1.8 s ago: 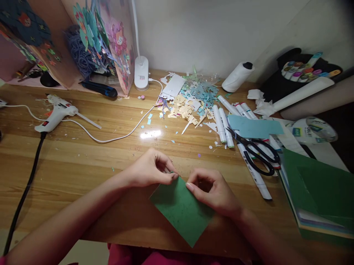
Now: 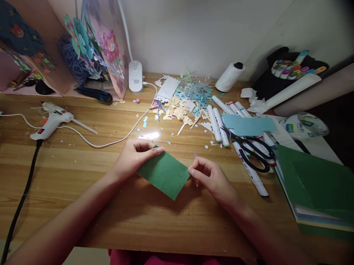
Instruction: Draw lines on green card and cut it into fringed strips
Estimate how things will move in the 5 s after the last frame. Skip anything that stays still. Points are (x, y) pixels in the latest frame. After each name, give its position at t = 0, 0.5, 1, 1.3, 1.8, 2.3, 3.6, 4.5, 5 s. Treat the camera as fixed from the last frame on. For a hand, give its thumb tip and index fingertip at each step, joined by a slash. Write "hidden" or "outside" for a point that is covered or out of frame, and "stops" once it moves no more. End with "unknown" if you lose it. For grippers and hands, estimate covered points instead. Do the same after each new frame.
green card (folded sheet, then one half): (165, 173) (164, 175) (168, 184) (174, 194) (175, 200) (174, 198) (174, 164) (186, 217) (188, 186)
left hand: (166, 151)/(158, 159) (167, 152)/(162, 162) (166, 148)/(158, 165) (173, 161)/(162, 174) (179, 171)/(172, 179) (175, 165)/(165, 179) (165, 146)/(157, 156) (181, 177)/(167, 189) (181, 168)/(166, 168)
right hand: (185, 169)/(192, 176) (183, 172)/(185, 182) (183, 175)/(196, 189) (179, 174)/(185, 187) (178, 181)/(184, 194) (177, 179)/(185, 191) (191, 165)/(198, 182) (177, 184)/(181, 197) (195, 170)/(198, 183)

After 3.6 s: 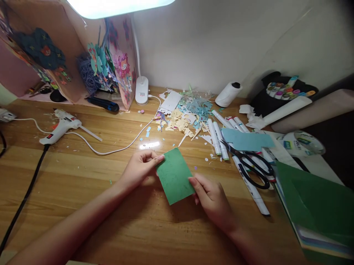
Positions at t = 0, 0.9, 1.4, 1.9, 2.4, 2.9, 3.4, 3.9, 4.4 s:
green card (folded sheet, then one half): (175, 176) (185, 232) (188, 199) (183, 187) (176, 212) (183, 201) (186, 199) (177, 191) (169, 180)
left hand: (167, 157)/(159, 166) (181, 189)/(167, 202) (181, 180)/(167, 180) (176, 171)/(163, 176) (176, 188)/(175, 191) (181, 180)/(188, 179) (181, 199)/(183, 175) (174, 177)/(164, 173) (160, 171)/(171, 162)
right hand: (191, 178)/(198, 196) (177, 197)/(180, 211) (195, 183)/(198, 197) (198, 184)/(197, 207) (181, 199)/(181, 183) (187, 181)/(182, 186) (188, 180)/(197, 200) (191, 175)/(201, 191) (187, 167)/(187, 161)

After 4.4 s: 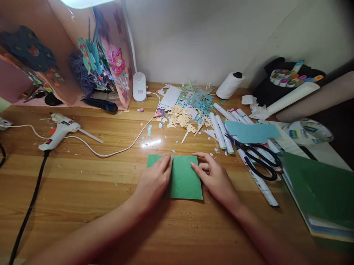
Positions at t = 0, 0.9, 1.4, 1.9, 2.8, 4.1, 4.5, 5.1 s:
green card (folded sheet, then one half): (174, 177) (178, 176) (171, 178) (169, 178) (167, 186) (198, 194) stops
green card half: hidden hidden (187, 181) (190, 182) (191, 139) stops
left hand: (165, 169)/(175, 159) (170, 174)/(174, 156) (169, 174)/(174, 156) (169, 174)/(174, 156) (169, 198)/(171, 165) (180, 194)/(182, 182) (179, 193)/(183, 182) (208, 224)/(201, 188)
right hand: (192, 163)/(191, 157) (193, 163)/(202, 177) (194, 170)/(203, 186) (195, 182)/(205, 198) (221, 133)/(222, 143) (264, 133)/(268, 130) (258, 132)/(263, 129) (302, 178)/(278, 175)

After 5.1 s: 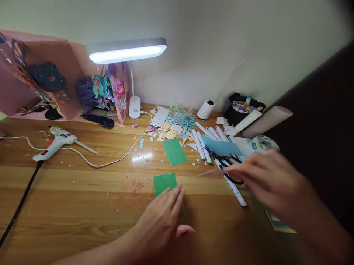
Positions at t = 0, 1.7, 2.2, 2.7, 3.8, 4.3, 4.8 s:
white card with flower drawing: (221, 170) hidden hidden (166, 209) stops
light blue paper piece: (221, 147) (238, 135) (241, 140) stops
white marker with teal-green ends: hidden hidden (211, 139) (209, 166) (233, 170) (238, 208) (232, 202)
white marker cap with teal-green tip: hidden hidden hidden hidden hidden (192, 224) (132, 182)
right hand: (241, 171)/(231, 172) (234, 131)/(241, 123) (206, 142)/(209, 143) (209, 148)/(198, 153) (223, 170)/(222, 173) unknown

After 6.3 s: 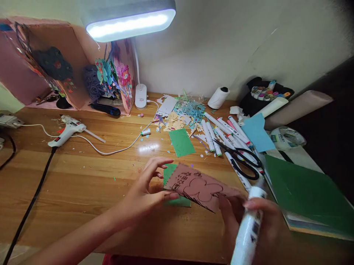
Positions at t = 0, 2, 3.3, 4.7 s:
white card with flower drawing: (199, 189) (174, 204) stops
white marker with teal-green ends: (249, 227) (224, 227) (242, 127) (227, 132)
white marker with green ends: hidden hidden (207, 138) (266, 169)
white marker cap with teal-green tip: (145, 132) (233, 196) hidden hidden
white marker cap with green tip: hidden hidden (188, 157) (141, 181)
left hand: (176, 187)/(177, 165) (209, 201)/(218, 201) (200, 152)/(205, 167) (147, 176)/(144, 181)
right hand: (223, 215)/(238, 211) (214, 217)/(207, 213) (214, 141)/(208, 144) (244, 160)/(233, 154)

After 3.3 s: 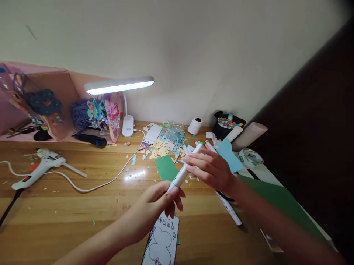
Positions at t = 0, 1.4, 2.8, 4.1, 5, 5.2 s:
green card (folded sheet, then one half): (178, 234) (178, 234) (161, 217) (174, 221) stops
white card with flower drawing: (161, 243) (161, 243) (170, 224) (167, 222) stops
white marker with teal-green ends: (216, 153) (206, 157) stops
white marker with green ends: (184, 171) (233, 194) (184, 211) (183, 191) (185, 187) (185, 188)
white marker cap with green tip: (170, 191) (126, 222) (125, 204) stops
left hand: (179, 185)/(185, 199) (132, 215)/(129, 222) (173, 238)/(168, 209) (167, 236)/(168, 208) unknown
right hand: (191, 172)/(186, 175) (217, 187)/(209, 182) (173, 199)/(170, 191) (158, 191)/(164, 197) (162, 187)/(169, 196) (162, 187)/(168, 195)

